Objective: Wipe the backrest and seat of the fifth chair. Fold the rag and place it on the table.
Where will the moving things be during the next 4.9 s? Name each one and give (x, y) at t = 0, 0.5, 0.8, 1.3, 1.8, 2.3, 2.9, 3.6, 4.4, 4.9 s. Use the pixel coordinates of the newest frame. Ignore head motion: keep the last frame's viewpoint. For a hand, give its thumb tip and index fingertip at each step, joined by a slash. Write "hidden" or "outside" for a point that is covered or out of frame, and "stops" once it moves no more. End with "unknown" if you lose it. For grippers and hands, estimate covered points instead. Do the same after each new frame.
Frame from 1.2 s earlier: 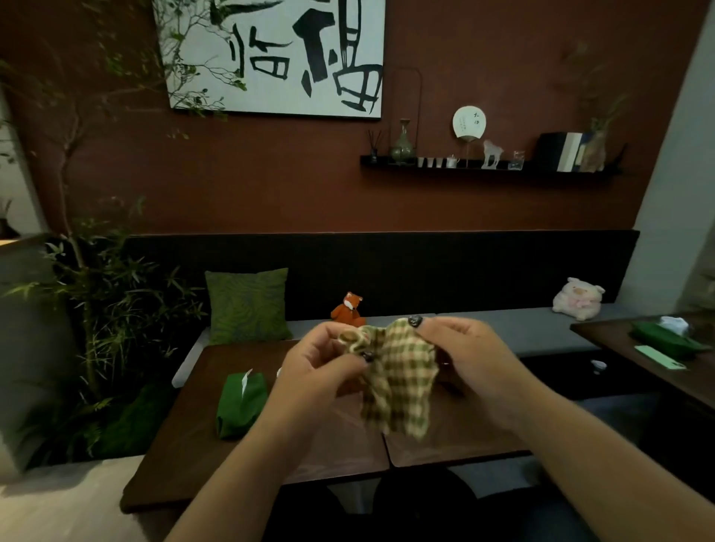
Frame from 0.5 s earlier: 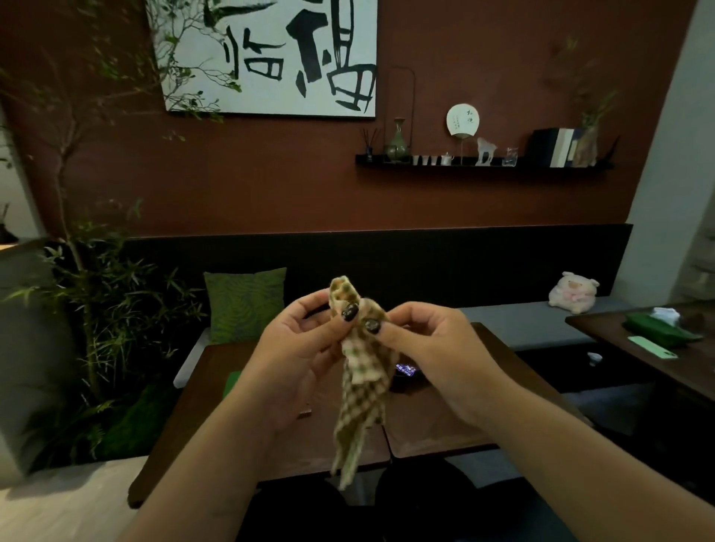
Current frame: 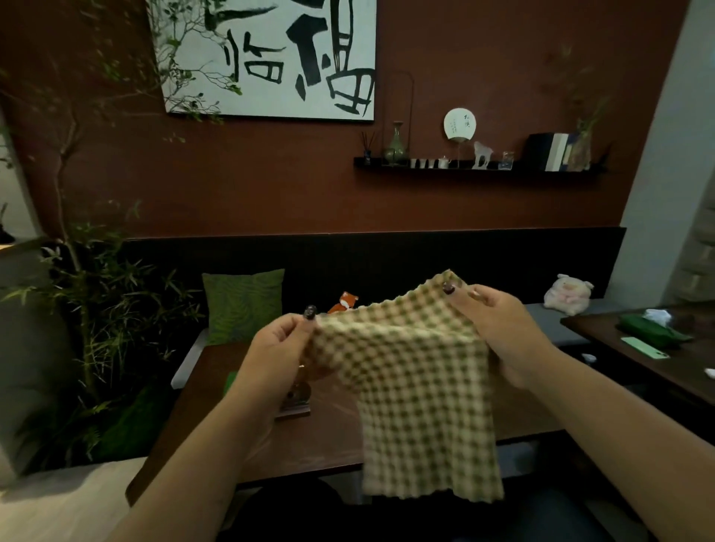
green and cream checkered rag: (422, 386) (409, 426) (384, 421) (386, 359) (388, 367) (364, 308) (394, 402) outside outside outside
left hand: (312, 317)/(329, 334) (372, 429)/(383, 421) (338, 403)/(351, 406) (312, 353)/(327, 337) (310, 352)/(303, 352) (313, 266)/(306, 238) (368, 344)/(364, 343) (701, 401)/(702, 429) outside outside
right hand: (441, 285)/(436, 296) (444, 369)/(436, 375) (454, 379)/(432, 391) (467, 347)/(450, 329) (483, 331)/(457, 343) (421, 320)/(422, 259) (449, 443)/(429, 428) outside outside outside

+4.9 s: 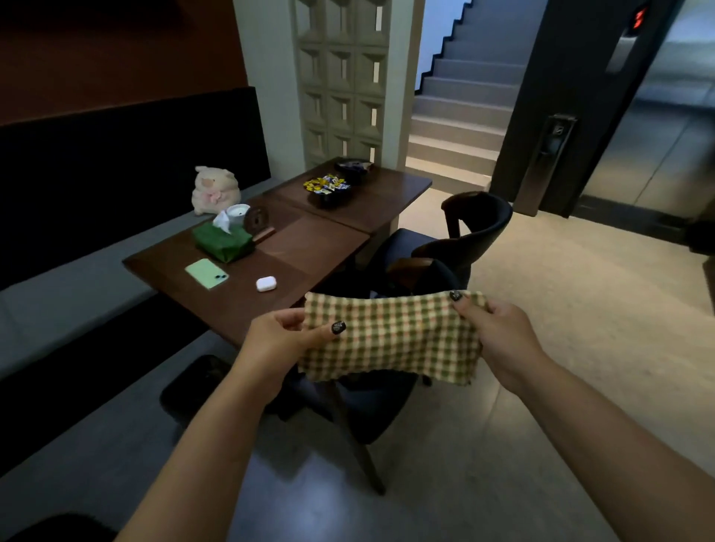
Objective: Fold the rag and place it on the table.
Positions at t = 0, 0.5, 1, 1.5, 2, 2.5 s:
green and cream checkered rag: (391, 335) (476, 226) (484, 177) (468, 167) (415, 163) (394, 189)
left hand: (342, 333)/(332, 319) (425, 211)/(428, 228) (448, 171)/(454, 178) (441, 168)/(448, 175) (393, 166)/(399, 169) (389, 194)/(375, 187)
right hand: (453, 297)/(448, 300) (514, 195)/(512, 206) (506, 156)/(511, 165) (473, 149)/(483, 153) (416, 148)/(421, 152) (400, 185)/(391, 177)

